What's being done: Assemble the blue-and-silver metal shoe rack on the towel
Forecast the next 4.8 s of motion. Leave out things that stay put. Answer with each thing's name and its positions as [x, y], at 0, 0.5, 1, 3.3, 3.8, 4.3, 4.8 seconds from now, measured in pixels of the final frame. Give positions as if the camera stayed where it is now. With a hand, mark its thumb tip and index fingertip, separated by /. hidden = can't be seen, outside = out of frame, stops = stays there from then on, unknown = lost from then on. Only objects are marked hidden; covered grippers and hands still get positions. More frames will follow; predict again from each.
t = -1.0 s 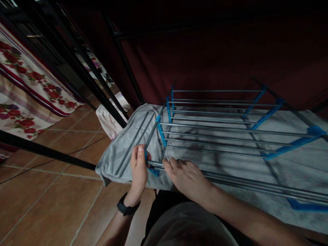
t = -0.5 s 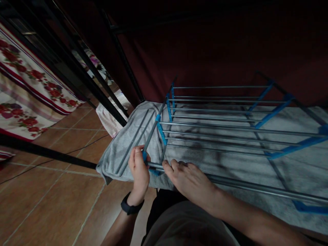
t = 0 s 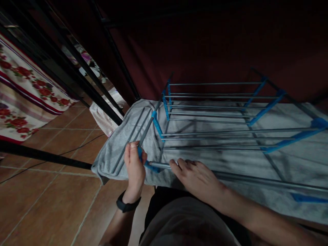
blue-and-silver shoe rack: [213, 133] [212, 131] [211, 133] [211, 131] [209, 128] [209, 128] [206, 128]
silver metal rod: [231, 177] [229, 171] [224, 171] hidden [136, 136] [133, 140] [133, 140]
silver metal rod: [215, 148] [215, 148] [215, 148] [215, 148] [215, 148] [215, 148] [209, 139]
left hand: [130, 143]/[136, 145] [136, 147]/[142, 146] [133, 147]/[142, 145] unknown
right hand: [182, 172]/[172, 165] [174, 166]/[168, 160] [172, 168]/[165, 160] outside [225, 185]/[221, 171] [222, 144]/[217, 136] [190, 137]/[189, 138]

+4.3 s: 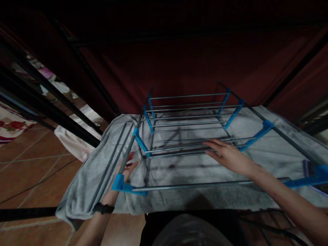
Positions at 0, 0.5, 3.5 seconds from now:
silver metal rod: [192, 143] [192, 143] [195, 137]
right hand: [207, 154]/[201, 146] [177, 150]/[177, 151] [177, 142]/[173, 137]

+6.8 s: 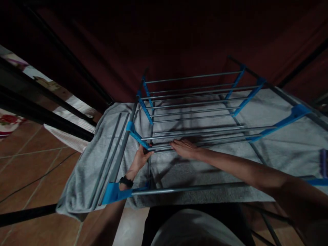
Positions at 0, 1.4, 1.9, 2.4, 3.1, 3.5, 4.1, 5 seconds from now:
right hand: [172, 149]/[172, 148] [151, 151]/[147, 147] [151, 149]/[146, 146] [153, 148]/[148, 147] [153, 150]/[148, 149] [152, 151]/[148, 149] [170, 158]/[166, 157] [168, 151]/[165, 151]

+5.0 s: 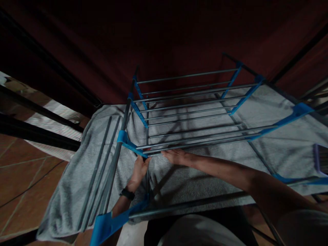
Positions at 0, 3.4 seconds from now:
right hand: [165, 156]/[163, 156] [192, 154]/[185, 148]

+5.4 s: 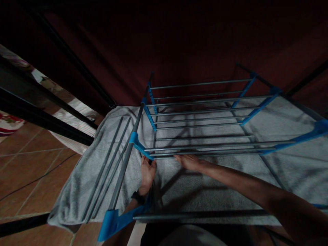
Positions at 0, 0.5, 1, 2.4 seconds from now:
silver metal rod: [204, 137] [204, 137] [200, 137] [197, 138]
right hand: [176, 161]/[174, 161] [175, 161]/[174, 162] [178, 141]/[175, 141] [212, 140]/[211, 141]

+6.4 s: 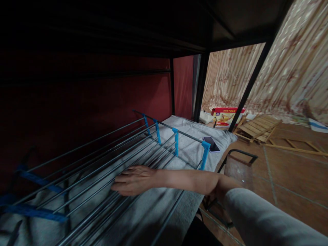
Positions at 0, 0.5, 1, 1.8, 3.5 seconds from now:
blue-and-silver shoe rack: hidden hidden [134, 186] [127, 189] [127, 191]
silver metal rod: [131, 179] [130, 182] [130, 177] [134, 172] [130, 174]
right hand: [120, 192]/[115, 188] [111, 204]/[101, 202] [107, 203]/[96, 208] [104, 205]/[101, 206] outside

